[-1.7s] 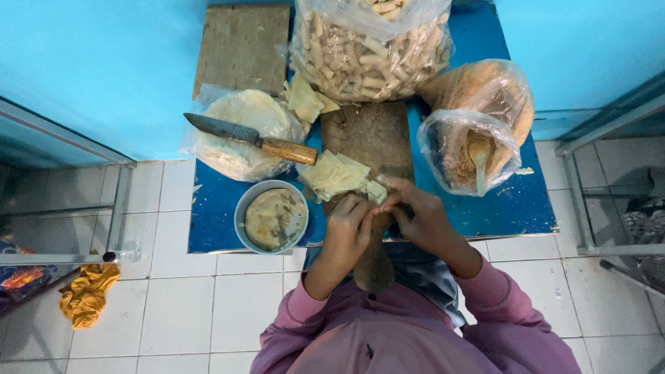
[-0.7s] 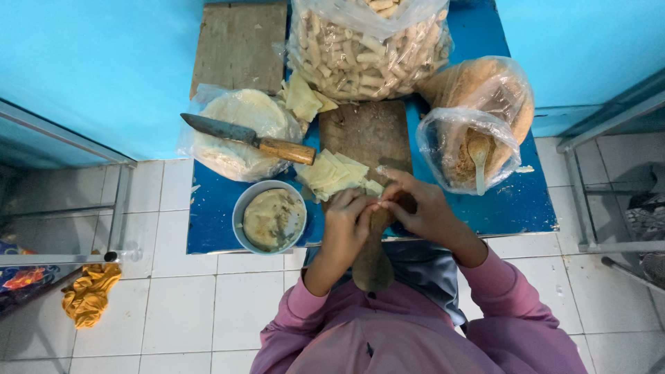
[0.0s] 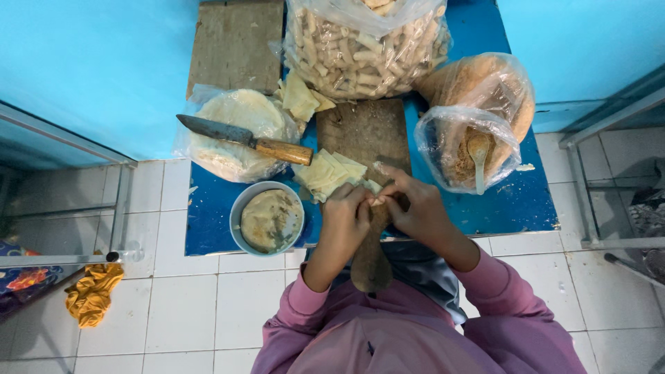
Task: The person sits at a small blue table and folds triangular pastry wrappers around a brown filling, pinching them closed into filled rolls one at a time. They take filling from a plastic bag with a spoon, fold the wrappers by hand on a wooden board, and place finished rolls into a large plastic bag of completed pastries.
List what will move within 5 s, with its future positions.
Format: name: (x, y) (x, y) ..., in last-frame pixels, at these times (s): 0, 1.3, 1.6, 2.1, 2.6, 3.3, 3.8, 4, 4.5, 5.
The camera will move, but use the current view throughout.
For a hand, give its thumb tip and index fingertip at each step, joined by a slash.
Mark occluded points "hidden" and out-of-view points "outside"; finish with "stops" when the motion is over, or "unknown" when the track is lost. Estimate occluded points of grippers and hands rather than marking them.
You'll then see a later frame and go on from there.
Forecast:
small pastry wrapper roll with filling: (374, 193) (373, 192) (373, 189) (374, 189) hidden hidden hidden (317, 122) (318, 33) outside
large clear plastic bag of pastry rolls: (367, 45) (367, 45) (367, 45) (367, 45) (367, 45) (367, 45) (367, 45) (367, 45) (367, 45) outside
left hand: (367, 201)/(370, 198) (367, 203)/(370, 194) (364, 199)/(367, 187) (378, 198)/(370, 178) (365, 229)/(344, 201) (359, 231)/(348, 217) (348, 275)/(345, 269) (335, 288)/(334, 269) (258, 234)/(262, 227) outside
right hand: (384, 199)/(383, 166) (381, 202)/(377, 175) (384, 194)/(375, 169) (384, 195)/(388, 153) (416, 168)/(404, 127) (340, 165)/(331, 151) (304, 147)/(300, 120) (315, 129)/(308, 97) outside outside

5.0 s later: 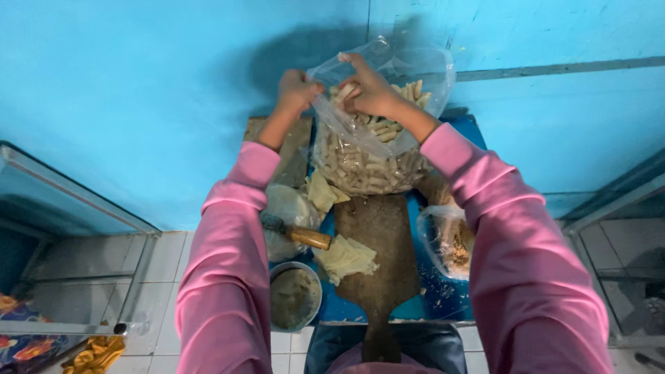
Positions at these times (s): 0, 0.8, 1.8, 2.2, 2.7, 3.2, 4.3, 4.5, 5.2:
large clear plastic bag of pastry rolls: (374, 125) (377, 127) (375, 130) (373, 128) (370, 141) (372, 159) stops
flat pale pastry wrapper: hidden hidden hidden hidden hidden hidden hidden (364, 275) (390, 286)
left hand: (328, 80)/(321, 86) (317, 58)/(312, 60) (254, 71)/(256, 60) (347, 135)/(361, 115) (347, 159)/(347, 123) outside outside (381, 309)/(359, 281) (387, 292)/(382, 270)
right hand: (340, 108)/(334, 54) (388, 113)/(379, 98) (441, 115)/(453, 45) (399, 162)/(366, 161) (395, 186)/(387, 168) (340, 274)/(331, 259) (347, 258)/(353, 239) (378, 266)/(381, 245) (411, 277)/(408, 257)

